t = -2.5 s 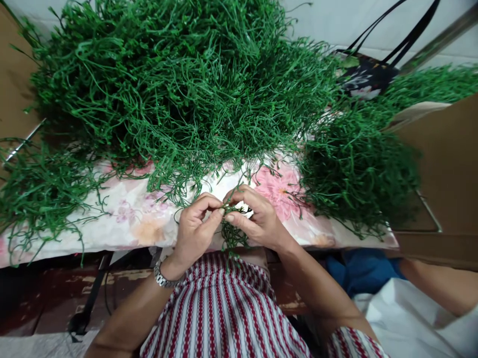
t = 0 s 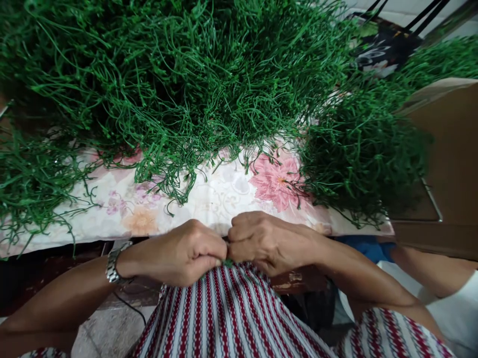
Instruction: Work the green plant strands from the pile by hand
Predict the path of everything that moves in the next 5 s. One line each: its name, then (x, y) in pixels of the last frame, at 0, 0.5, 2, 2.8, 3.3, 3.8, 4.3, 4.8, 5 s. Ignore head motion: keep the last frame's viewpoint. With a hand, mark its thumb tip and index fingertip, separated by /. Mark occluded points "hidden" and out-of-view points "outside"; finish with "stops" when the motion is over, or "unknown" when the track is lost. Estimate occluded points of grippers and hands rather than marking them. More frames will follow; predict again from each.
branched green plant sprig: (226, 262) (215, 210) (221, 192) (222, 195) (222, 205) (231, 233) (218, 196) stops
left hand: (214, 255)/(203, 266) (211, 210)/(202, 221) (227, 182)/(221, 182) (226, 192)/(220, 186) (217, 206)/(213, 214) (220, 231)/(212, 237) (226, 199)/(221, 195) (221, 186)/(215, 188) (222, 186)/(216, 188)
right hand: (242, 251)/(250, 264) (266, 197)/(256, 203) (224, 191)/(221, 180) (230, 193)/(226, 195) (234, 204)/(229, 211) (243, 238)/(253, 247) (226, 200)/(224, 198) (227, 205)/(228, 197) (220, 204)/(223, 199)

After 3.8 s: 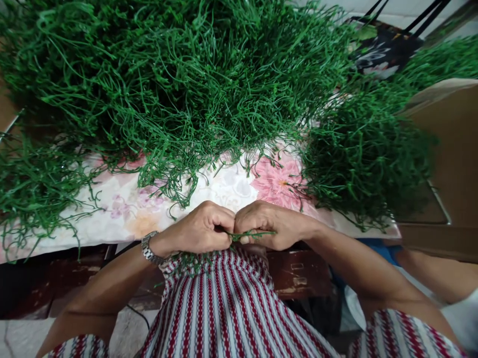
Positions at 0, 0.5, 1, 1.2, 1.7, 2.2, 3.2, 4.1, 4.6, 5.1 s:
branched green plant sprig: (232, 237) (219, 200) (217, 200) (219, 199) (223, 194) (232, 185) (232, 184) (233, 188) (239, 181) (241, 181)
left hand: (221, 235)/(214, 241) (227, 203)/(222, 199) (222, 190)/(216, 192) (223, 190)/(217, 192) (228, 182)/(217, 186) (236, 178)/(227, 181) (240, 174)/(228, 176) (240, 169)/(226, 175) (246, 176)/(234, 181) (244, 181)/(235, 187)
right hand: (245, 243)/(254, 252) (227, 204)/(225, 202) (229, 208)/(229, 201) (221, 208)/(225, 203) (232, 197)/(232, 200) (233, 192)/(236, 194) (235, 193)/(232, 186) (236, 205)/(232, 211) (249, 177)/(244, 180) (247, 190)/(254, 201)

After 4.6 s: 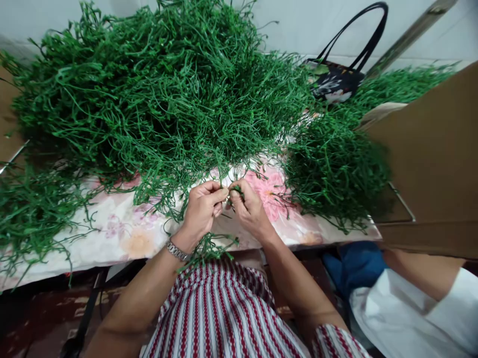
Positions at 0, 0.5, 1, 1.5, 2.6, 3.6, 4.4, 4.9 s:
branched green plant sprig: (225, 194) (227, 194) (230, 196) (206, 186) (176, 165) hidden hidden hidden
tangled green plant sprig: (210, 249) (210, 249) (210, 249) (210, 249) (210, 249) (216, 205) (209, 218) (213, 228)
left hand: (229, 189)/(220, 194) (229, 193)/(221, 199) (230, 197)/(223, 205) (218, 194)/(211, 199) (194, 166)/(191, 175) (205, 233)/(214, 224) (195, 209)/(196, 211) (201, 224)/(211, 222)
right hand: (233, 190)/(230, 192) (232, 202)/(239, 211) (242, 203)/(239, 207) (348, 143)/(351, 139) (215, 219)/(209, 214) (220, 221)/(213, 221) (243, 224)/(234, 211) (230, 217)/(229, 222)

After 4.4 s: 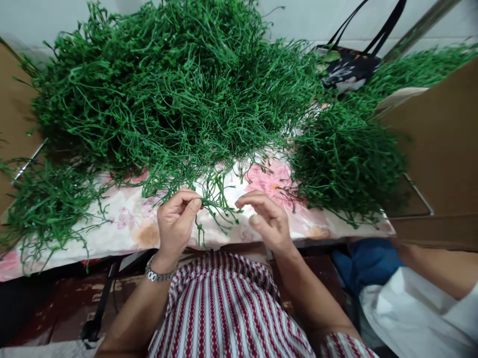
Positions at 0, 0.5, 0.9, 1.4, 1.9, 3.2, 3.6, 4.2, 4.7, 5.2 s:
tangled green plant sprig: (214, 209) (218, 219) (217, 226) (207, 228) (204, 240) (210, 232) (208, 246) (169, 248) (205, 225) (203, 226)
left hand: (200, 200)/(201, 203) (206, 215)/(215, 214) (213, 220)/(224, 221) (211, 213)/(214, 215) (212, 223)/(217, 232) (209, 224)/(214, 228) (206, 236)/(205, 251) (187, 232)/(192, 241) (212, 212)/(212, 209) (213, 213)/(215, 210)
right hand: (248, 215)/(239, 203) (235, 209)/(234, 213) (228, 205)/(230, 212) (236, 214)/(231, 214) (213, 228)/(206, 216) (217, 227)/(218, 226) (219, 243)/(228, 246) (252, 235)/(256, 240) (216, 213)/(213, 205) (208, 220)/(212, 219)

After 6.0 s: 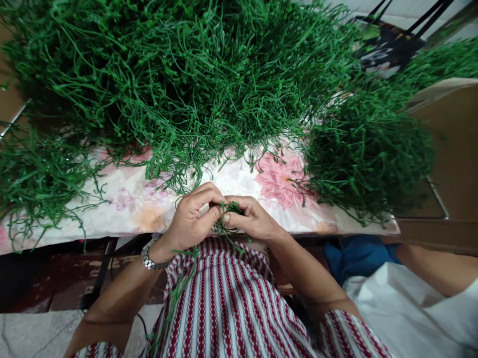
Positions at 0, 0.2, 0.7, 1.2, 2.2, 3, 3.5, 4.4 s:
tangled green plant sprig: (223, 221) (219, 219) (212, 211) (222, 212) (224, 204) (226, 210) (224, 215) (221, 230)
left hand: (222, 206)/(225, 210) (222, 204)/(220, 205) (213, 185)/(210, 189) (224, 195)/(225, 197) (213, 197)/(216, 200) (215, 203)/(220, 206) (214, 206)/(218, 211) (210, 222)/(218, 231)
right hand: (221, 218)/(223, 218) (224, 214)/(225, 221) (237, 200)/(237, 205) (217, 212)/(219, 211) (224, 205)/(222, 197) (225, 206)/(226, 205) (222, 215)/(223, 209) (227, 226)/(230, 229)

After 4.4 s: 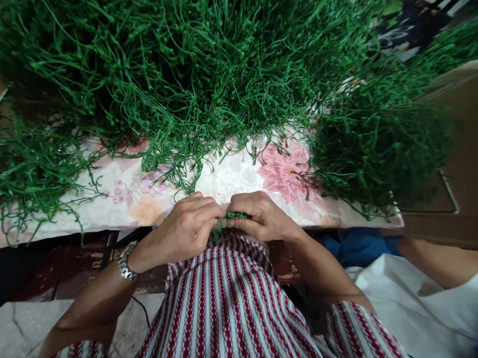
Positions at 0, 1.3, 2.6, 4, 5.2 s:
tangled green plant sprig: (223, 225) (203, 231) (212, 221) (226, 216) (230, 237)
left hand: (211, 216)/(219, 226) (191, 212)/(197, 223) (206, 200)/(211, 202) (212, 203)/(219, 207) (211, 226)/(217, 239)
right hand: (229, 220)/(232, 223) (261, 214)/(268, 220) (232, 189)/(228, 191) (223, 208)/(227, 211) (236, 228)/(236, 231)

